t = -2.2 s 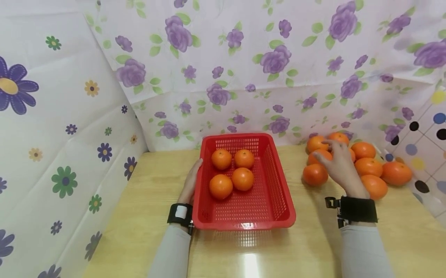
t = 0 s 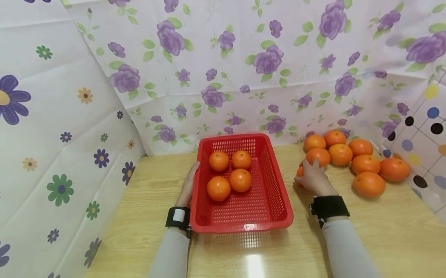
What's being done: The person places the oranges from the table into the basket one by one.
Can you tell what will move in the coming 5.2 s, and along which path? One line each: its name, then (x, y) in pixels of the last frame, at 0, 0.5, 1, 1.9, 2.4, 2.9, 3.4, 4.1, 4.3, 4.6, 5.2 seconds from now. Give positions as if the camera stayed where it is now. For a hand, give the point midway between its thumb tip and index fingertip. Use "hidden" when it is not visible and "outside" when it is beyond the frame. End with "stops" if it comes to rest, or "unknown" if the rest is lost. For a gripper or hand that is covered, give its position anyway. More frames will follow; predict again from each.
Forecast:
orange: hidden (307, 169) (302, 159) (279, 155) (255, 165) (245, 181) (248, 197) (253, 203) (253, 204) (253, 204) (251, 208)

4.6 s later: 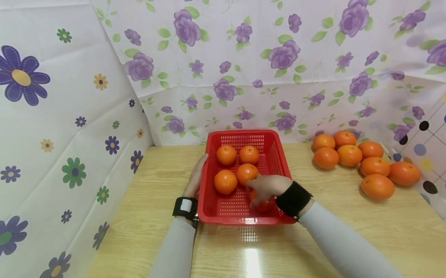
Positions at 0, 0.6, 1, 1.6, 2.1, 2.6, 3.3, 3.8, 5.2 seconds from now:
right hand: (247, 199) (247, 179) (258, 157) (290, 136) (320, 133) (348, 137) (375, 158) (360, 171) (359, 175)

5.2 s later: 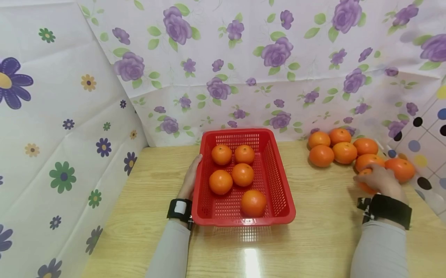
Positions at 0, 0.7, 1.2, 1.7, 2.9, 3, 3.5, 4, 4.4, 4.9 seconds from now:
orange: (371, 181) (354, 167) hidden hidden (289, 154) (284, 154) (264, 160) (234, 179) (224, 188) (221, 200)
right hand: (354, 172) (329, 152) unknown

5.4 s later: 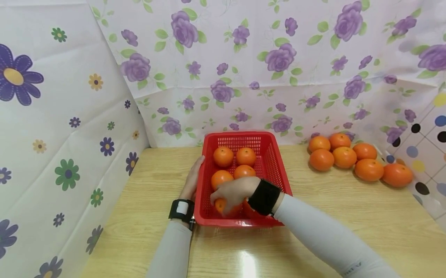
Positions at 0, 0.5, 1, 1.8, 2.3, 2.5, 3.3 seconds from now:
right hand: (216, 210) (218, 211) (218, 208) (224, 183) (234, 170) (244, 157) (299, 129)

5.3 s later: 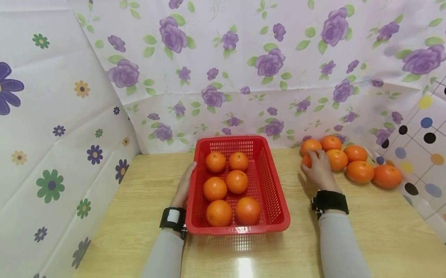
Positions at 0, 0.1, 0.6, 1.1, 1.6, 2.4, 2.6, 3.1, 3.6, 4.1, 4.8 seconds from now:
orange: (314, 162) (313, 163) (311, 165) (309, 167) (308, 156) (302, 151) (301, 150) (292, 148) (278, 144) (256, 147) (249, 152)

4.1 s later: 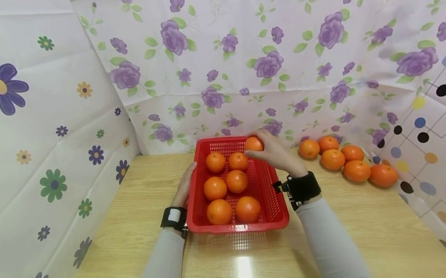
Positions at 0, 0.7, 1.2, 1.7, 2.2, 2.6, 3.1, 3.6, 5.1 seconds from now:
orange: (255, 147) (248, 152) (250, 159) (250, 164) (251, 166) (251, 168) (251, 172) stops
right hand: (243, 145) (237, 149) (239, 155) (239, 160) (238, 165) (240, 166) (239, 169) (239, 168) (278, 137)

